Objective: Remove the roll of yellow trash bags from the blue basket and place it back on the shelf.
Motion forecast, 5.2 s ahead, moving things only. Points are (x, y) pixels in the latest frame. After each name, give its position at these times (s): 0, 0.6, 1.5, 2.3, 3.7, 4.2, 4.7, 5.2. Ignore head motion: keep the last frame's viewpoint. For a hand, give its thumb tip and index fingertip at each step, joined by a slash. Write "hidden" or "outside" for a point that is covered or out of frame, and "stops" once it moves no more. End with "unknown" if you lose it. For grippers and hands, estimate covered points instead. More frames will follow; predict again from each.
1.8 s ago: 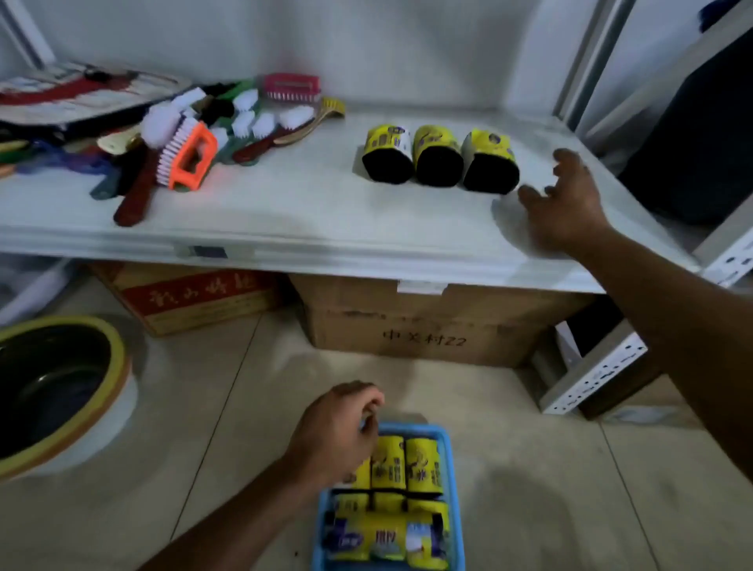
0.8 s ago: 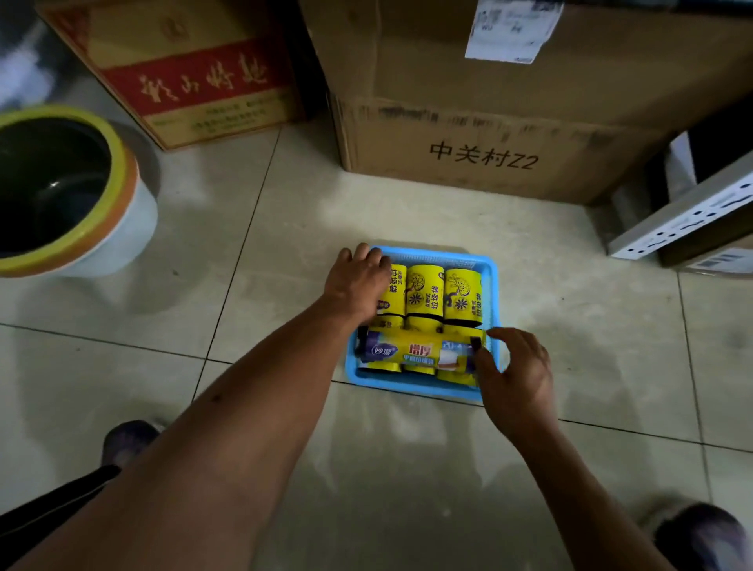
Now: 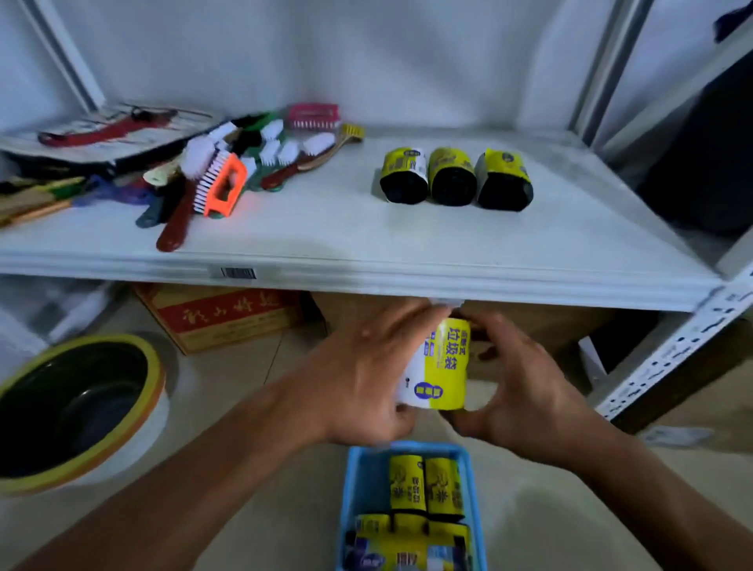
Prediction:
yellow and white trash bag roll: (434, 364) (401, 209) (405, 196) (407, 199) hidden (406, 193) stops
yellow trash bag roll: (407, 483) (407, 483) (407, 483) hidden (411, 488) (427, 421) (457, 220) (448, 202)
left hand: (416, 410)/(443, 303) (384, 221)/(384, 193) (383, 209)/(386, 182) (384, 210)/(386, 180) (392, 516)/(398, 468) (423, 462)/(434, 365) (442, 228)/(431, 174) (391, 203)/(383, 175)
right hand: (442, 417)/(448, 315) (407, 226)/(413, 209) (426, 222)/(434, 202) (506, 198)/(515, 181) (411, 513)/(417, 466) (434, 470)/(431, 379) (458, 226)/(467, 197) (463, 212)/(461, 192)

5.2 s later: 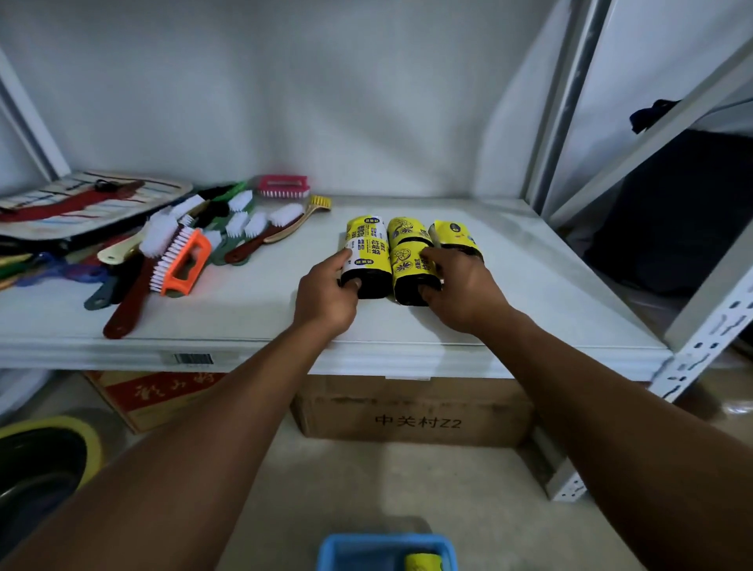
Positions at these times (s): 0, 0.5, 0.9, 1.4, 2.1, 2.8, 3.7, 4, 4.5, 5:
yellow trash bag roll: (413, 272) (411, 256) stops
yellow trash bag roll: (422, 563) (422, 563) (422, 563) outside (442, 542) (472, 295) (457, 274) (458, 272) stops
left hand: (355, 279)/(347, 250) (355, 288)/(345, 244) outside/(383, 548) outside/(415, 541) outside/(449, 482) (463, 303)/(468, 288) (436, 292)/(451, 270) (436, 287)/(452, 264) (452, 295)/(458, 249) (473, 426)/(494, 374)
right hand: (426, 288)/(423, 268) (424, 293)/(439, 264) outside/(451, 557) outside/(419, 547) outside/(445, 489) (470, 317)/(472, 274) (473, 292)/(469, 268) (475, 291)/(471, 277) (466, 288)/(467, 266) (483, 381)/(494, 340)

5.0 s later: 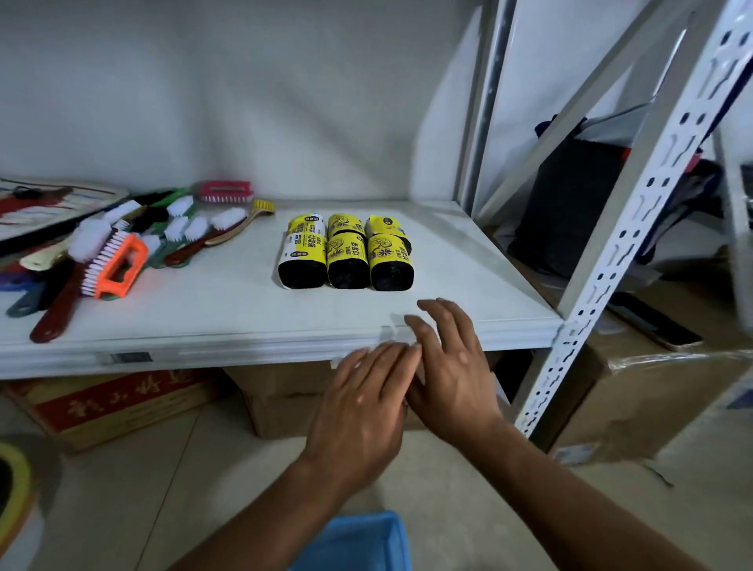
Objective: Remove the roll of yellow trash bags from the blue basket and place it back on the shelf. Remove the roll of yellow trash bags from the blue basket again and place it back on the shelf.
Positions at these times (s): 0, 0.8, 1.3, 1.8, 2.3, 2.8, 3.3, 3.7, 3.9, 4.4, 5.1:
yellow and white trash bag roll: hidden outside outside outside outside outside (275, 316) (284, 301) (286, 299) (286, 292) (286, 292)
long yellow and purple trash bag roll: hidden outside (342, 566) outside stops
left hand: (398, 392)/(413, 345) outside outside/(313, 549) outside outside outside/(324, 500) (301, 333)/(301, 280) (279, 311)/(277, 280) (281, 309)/(280, 277) (278, 396)/(261, 358) outside
right hand: (405, 353)/(415, 318) outside outside/(373, 542) outside/(373, 563) outside outside/(321, 543) (287, 334)/(301, 287) (306, 312)/(306, 273) (310, 314)/(309, 271) (329, 380)/(351, 327) outside

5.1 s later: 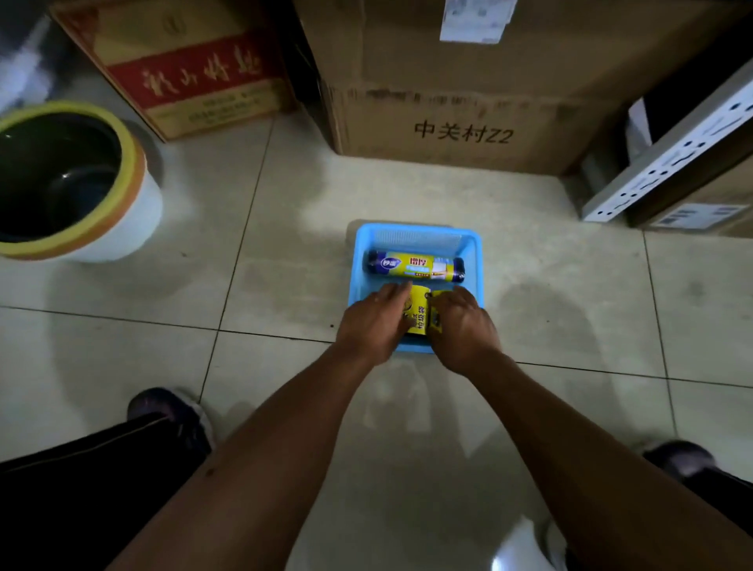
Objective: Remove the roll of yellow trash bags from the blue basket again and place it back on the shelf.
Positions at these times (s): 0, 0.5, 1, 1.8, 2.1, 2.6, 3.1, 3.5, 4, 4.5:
yellow trash bag roll: (415, 310) (412, 311) (413, 284) outside outside outside outside stops
yellow trash bag roll: (439, 312) (439, 312) (439, 312) (439, 312) (439, 312) (439, 312) (439, 312) (439, 312) (453, 317) (446, 313)
left hand: (412, 316)/(406, 279) (406, 338)/(409, 279) (408, 323)/(412, 257) (499, 39)/outside outside outside outside (472, 137)/(486, 81) (439, 326)/(446, 294) (429, 339)/(435, 292)
right hand: (433, 332)/(434, 312) (411, 334)/(416, 278) (418, 325)/(422, 247) (509, 27)/outside outside outside outside (542, 143)/(565, 92) (481, 339)/(463, 306) (447, 342)/(452, 297)

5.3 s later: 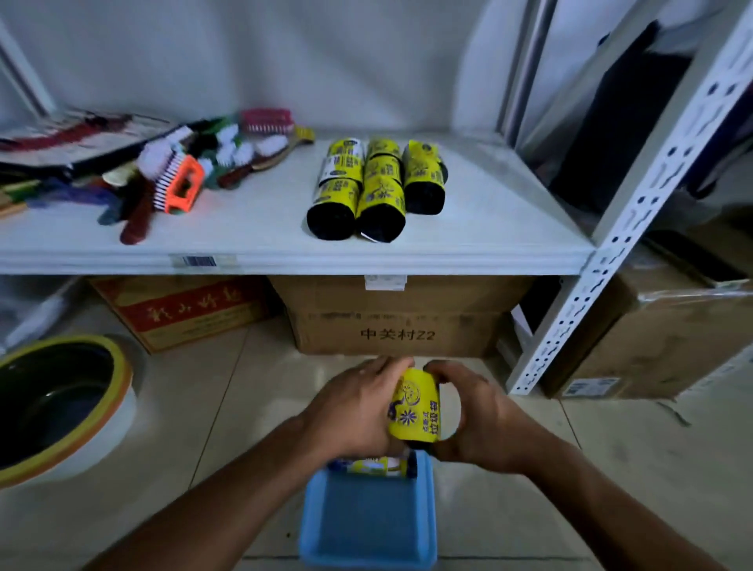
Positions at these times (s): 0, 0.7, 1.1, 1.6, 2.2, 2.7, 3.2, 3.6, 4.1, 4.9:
yellow trash bag roll: (415, 407) (431, 214) (427, 216) (428, 214) (427, 210) (428, 210) (433, 217) stops
long yellow and purple trash bag roll: (374, 466) (374, 466) (374, 466) (374, 466) (374, 466) (374, 466) (374, 466) (374, 466) (365, 463) (396, 367)
left hand: (411, 449)/(416, 356) (423, 245)/(430, 170) (422, 226)/(426, 190) (406, 220)/(381, 174) (385, 212)/(363, 187) (385, 208)/(360, 186) (370, 348)/(360, 320) (358, 474)/(346, 473) (377, 470)/(379, 478) (387, 349)/(389, 346)
right hand: (423, 453)/(421, 371) (438, 251)/(444, 182) (431, 233)/(442, 190) (437, 227)/(442, 198) (435, 225)/(437, 181) (438, 225)/(437, 181) (472, 279)/(474, 255) (393, 500)/(394, 472) (385, 506)/(385, 470) (401, 426)/(423, 377)

